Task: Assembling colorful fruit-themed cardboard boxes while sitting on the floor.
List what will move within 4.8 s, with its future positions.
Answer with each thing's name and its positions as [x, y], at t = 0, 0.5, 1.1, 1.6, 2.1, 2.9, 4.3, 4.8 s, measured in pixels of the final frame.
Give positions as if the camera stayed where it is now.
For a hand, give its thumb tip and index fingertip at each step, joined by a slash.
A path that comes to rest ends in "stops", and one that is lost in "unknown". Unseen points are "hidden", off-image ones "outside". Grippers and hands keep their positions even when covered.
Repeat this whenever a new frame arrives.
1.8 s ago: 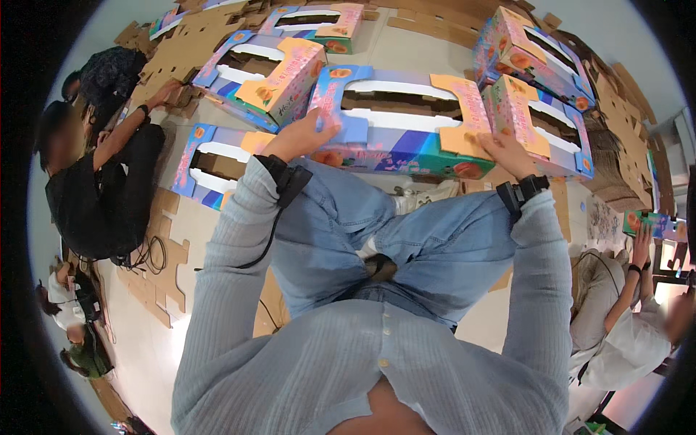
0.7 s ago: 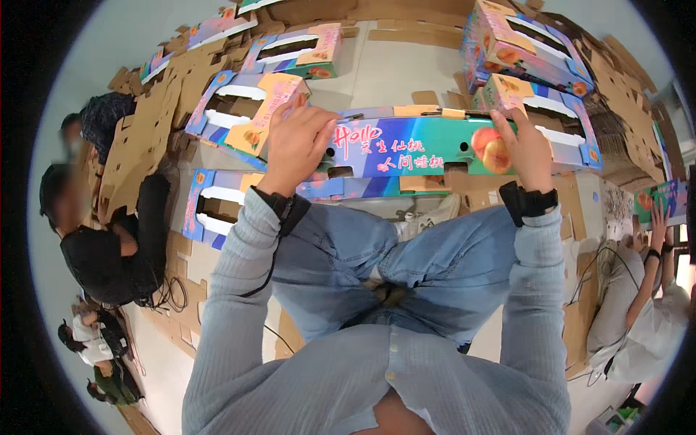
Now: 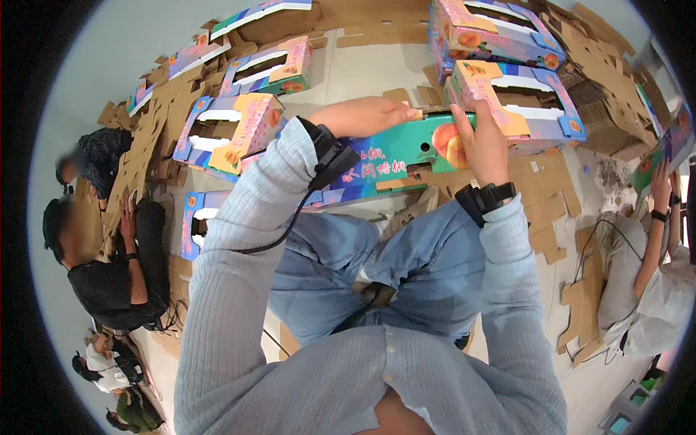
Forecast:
colorful peach-print cardboard box: [378, 158] [380, 159] [399, 134] [342, 119] [311, 147] [301, 198] [366, 161] [322, 171]
left hand: [415, 113]/[409, 115] [415, 118]/[409, 126] [429, 132]/[420, 94] [359, 170]/[341, 111] [359, 212]/[356, 154] [314, 195]/[312, 158] [355, 217]/[359, 184] [230, 211]/[248, 162]
right hand: [454, 110]/[470, 107] [455, 115]/[469, 112] [488, 113]/[516, 93] [377, 186]/[431, 124] [386, 220]/[409, 159] [394, 257]/[376, 217] [398, 263]/[424, 190] [372, 253]/[380, 202]

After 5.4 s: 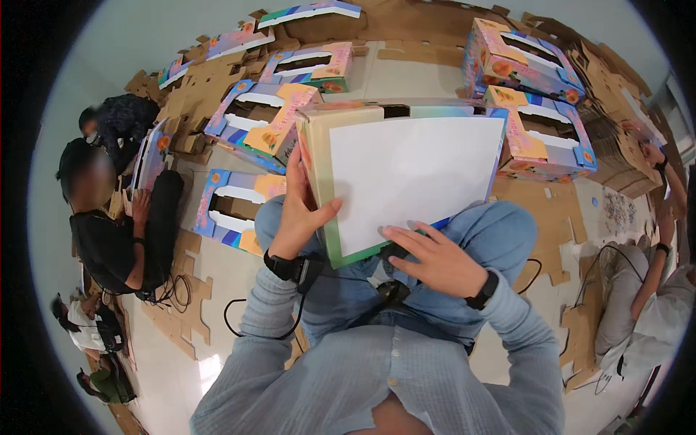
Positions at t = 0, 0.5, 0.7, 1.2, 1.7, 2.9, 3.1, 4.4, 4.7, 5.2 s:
colorful peach-print cardboard box: [397, 174] [417, 176] [438, 174] [442, 179] [438, 193] [438, 213] [438, 219] [423, 160] [411, 162] [406, 155]
left hand: [341, 198]/[302, 141] [365, 231]/[322, 148] [375, 251]/[328, 156] [399, 260]/[361, 205] [391, 193]/[403, 173] [423, 237]/[406, 180] [427, 255]/[412, 185] [413, 252]/[396, 164] [359, 125]/[382, 108] [355, 144]/[392, 104]
right hand: [412, 268]/[404, 261] [467, 196]/[469, 168] [478, 217]/[481, 189] [478, 220]/[469, 228] [466, 229]/[463, 238] [494, 257]/[460, 258] [475, 267]/[445, 272] [438, 275]/[436, 282] [437, 281]/[435, 285] [443, 298]/[435, 297]

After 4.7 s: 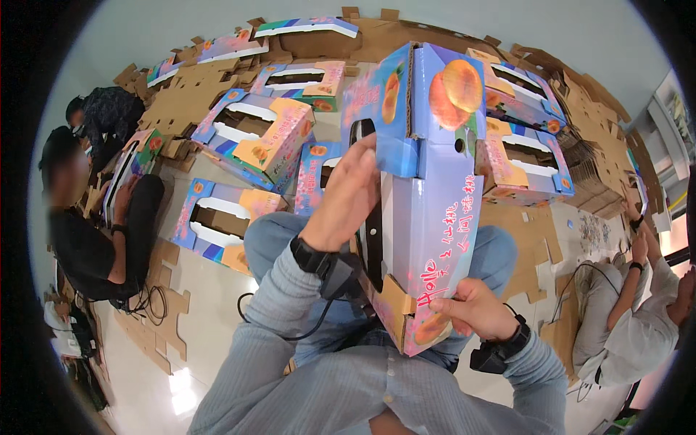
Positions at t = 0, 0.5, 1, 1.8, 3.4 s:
colorful peach-print cardboard box: [413, 190] [410, 184] [408, 194] [457, 221] [461, 212]
left hand: [370, 152]/[387, 136] [367, 172]/[401, 134] [387, 183]/[404, 150] [472, 258]/[477, 208] [469, 268]/[459, 248]
right hand: [432, 301]/[429, 306] [438, 317]/[429, 316] [492, 284]/[482, 275] [516, 267]/[501, 259] [520, 261]/[541, 225]

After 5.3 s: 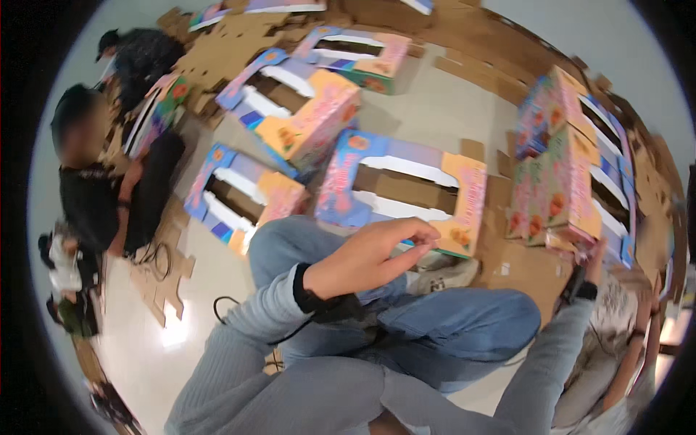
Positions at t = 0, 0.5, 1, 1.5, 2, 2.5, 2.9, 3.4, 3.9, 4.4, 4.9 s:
colorful peach-print cardboard box: [289, 107] [287, 102] [292, 97] [462, 189] [461, 201] [425, 156] [411, 181] [399, 186] [397, 194] [392, 203] [399, 195]
left hand: [421, 247]/[430, 235] [318, 138]/[301, 107] [324, 133]/[300, 109] [396, 293]/[414, 256] [395, 287]/[414, 262] [419, 255]/[426, 221] [479, 250]/[468, 226] [434, 231]/[426, 203] [441, 235]/[430, 217] stops
right hand: [602, 236]/[589, 232] [559, 224]/[564, 203] [482, 228]/[488, 207] [530, 249]/[522, 223] [494, 255]/[513, 228] [484, 214]/[491, 203] [494, 212]/[483, 216] [481, 188]/[483, 176] [433, 252]/[454, 204] [448, 265]/[464, 217] [422, 427]/[417, 431]

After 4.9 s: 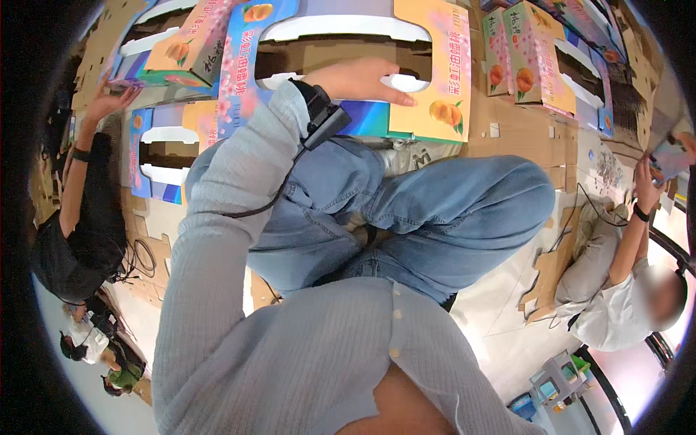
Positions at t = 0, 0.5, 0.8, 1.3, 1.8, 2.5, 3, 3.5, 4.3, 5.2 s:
left hand: [410, 106]/[391, 89] [407, 104]/[394, 86] [388, 117]/[387, 73] [290, 355]/[289, 355] [295, 356]/[295, 357] [276, 338]/[282, 330] [403, 80]/[394, 55] [399, 95]/[386, 92] [395, 116]/[390, 107] [397, 120]/[390, 109]
right hand: [446, 321]/[442, 325] [440, 320]/[434, 323] [440, 320]/[434, 324] [443, 316]/[436, 320] [444, 321]/[436, 326] [460, 323]/[459, 331] [421, 126]/[432, 97] [410, 129]/[421, 90] [403, 139]/[411, 87] [399, 140]/[407, 89]

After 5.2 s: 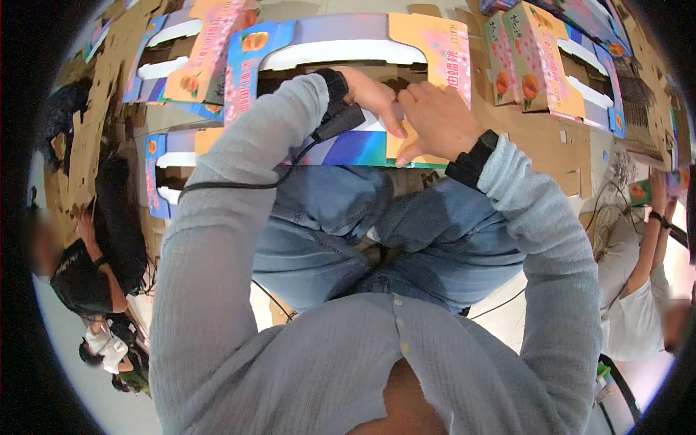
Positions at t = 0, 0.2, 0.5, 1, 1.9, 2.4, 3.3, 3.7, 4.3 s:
colorful peach-print cardboard box: [348, 87] [347, 84] [357, 74] [385, 68] [381, 77] [370, 82] [375, 90] [370, 82] [376, 73]
left hand: [401, 141]/[396, 128] [393, 129]/[390, 94] [307, 105]/[311, 78] [347, 139]/[345, 83] [336, 137]/[329, 97] [394, 73]/[389, 68] [421, 43]/[429, 32] [406, 35]/[425, 34] [336, 57]/[319, 14]
right hand: [404, 160]/[409, 109] [404, 160]/[410, 103] [427, 150]/[421, 88] [400, 144]/[394, 77] [344, 148]/[362, 100] [431, 66]/[444, 11] [443, 62]/[434, 19] [447, 57]/[434, 18] [375, 159]/[383, 93]

